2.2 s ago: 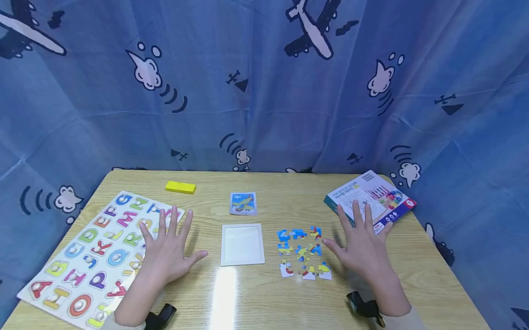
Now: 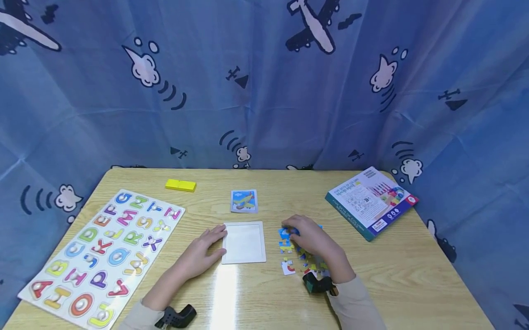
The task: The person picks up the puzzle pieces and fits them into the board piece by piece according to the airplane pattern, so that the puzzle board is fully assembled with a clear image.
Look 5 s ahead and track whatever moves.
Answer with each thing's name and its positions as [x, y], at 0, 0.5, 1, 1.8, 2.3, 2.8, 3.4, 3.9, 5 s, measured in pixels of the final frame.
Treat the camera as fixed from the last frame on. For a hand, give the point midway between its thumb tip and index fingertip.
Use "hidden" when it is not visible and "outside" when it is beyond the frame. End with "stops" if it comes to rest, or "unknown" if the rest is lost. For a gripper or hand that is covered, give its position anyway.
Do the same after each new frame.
blue puzzle piece with white cloud: [284, 233] [285, 233] [286, 231] [258, 229] [236, 229] [231, 231] stops
right hand: [294, 229] [293, 231] [294, 229] [267, 227] [248, 226] [242, 227] [241, 228] [242, 228] [264, 225]

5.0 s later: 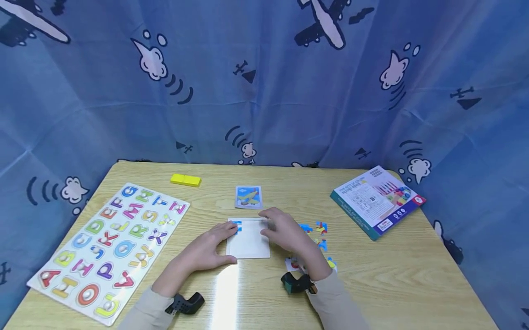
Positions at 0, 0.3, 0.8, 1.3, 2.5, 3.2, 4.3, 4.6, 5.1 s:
sky-blue puzzle piece: [306, 227] [306, 227] [306, 227] [304, 228] [282, 226] [253, 223] stops
right hand: [269, 222] [296, 223] [315, 227] [314, 227] [290, 226] [262, 223] [257, 225] stops

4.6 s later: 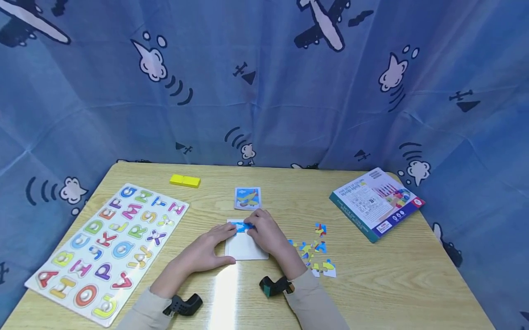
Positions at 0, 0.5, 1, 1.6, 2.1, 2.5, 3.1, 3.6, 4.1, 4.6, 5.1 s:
puzzle piece with red airplane tail: [321, 229] [321, 229] [321, 229] [321, 229] [321, 229] [320, 229] [321, 227] [302, 225] [276, 226] [260, 227] [258, 227]
left hand: [246, 243] [254, 241] stops
right hand: [255, 225] [255, 225] [257, 225] [303, 220] [329, 226] [330, 227] [330, 225] [311, 224] [285, 223] [269, 225] [265, 225]

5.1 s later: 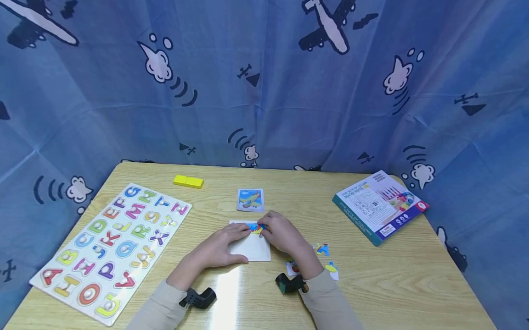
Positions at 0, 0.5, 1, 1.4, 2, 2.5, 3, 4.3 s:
right hand: [268, 226] [268, 227] [268, 228] [269, 228] [272, 227] [297, 236] [301, 246] [297, 239]

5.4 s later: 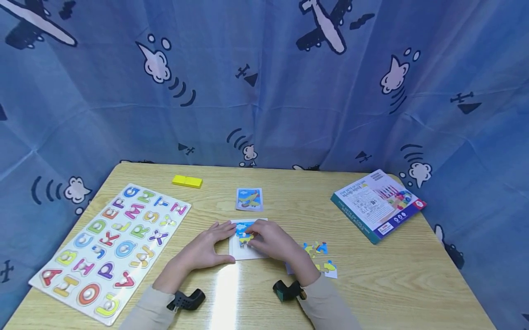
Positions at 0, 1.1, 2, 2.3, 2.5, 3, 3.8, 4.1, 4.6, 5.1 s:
right hand: [256, 237] [248, 237] [249, 235] [250, 236] [250, 236] [250, 236] [277, 232] [301, 235] [318, 248] [318, 251]

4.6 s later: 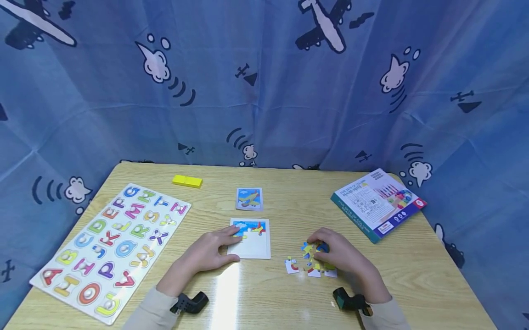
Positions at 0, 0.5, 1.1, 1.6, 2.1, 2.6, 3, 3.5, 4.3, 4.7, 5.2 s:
mostly yellow puzzle piece: [308, 248] [308, 249] [303, 246] [294, 243] [269, 236] [250, 237] stops
right hand: [318, 247] [318, 250] [315, 245] [304, 241] [280, 233] [262, 232] [260, 233] [260, 234] [259, 235] [271, 231] [308, 232]

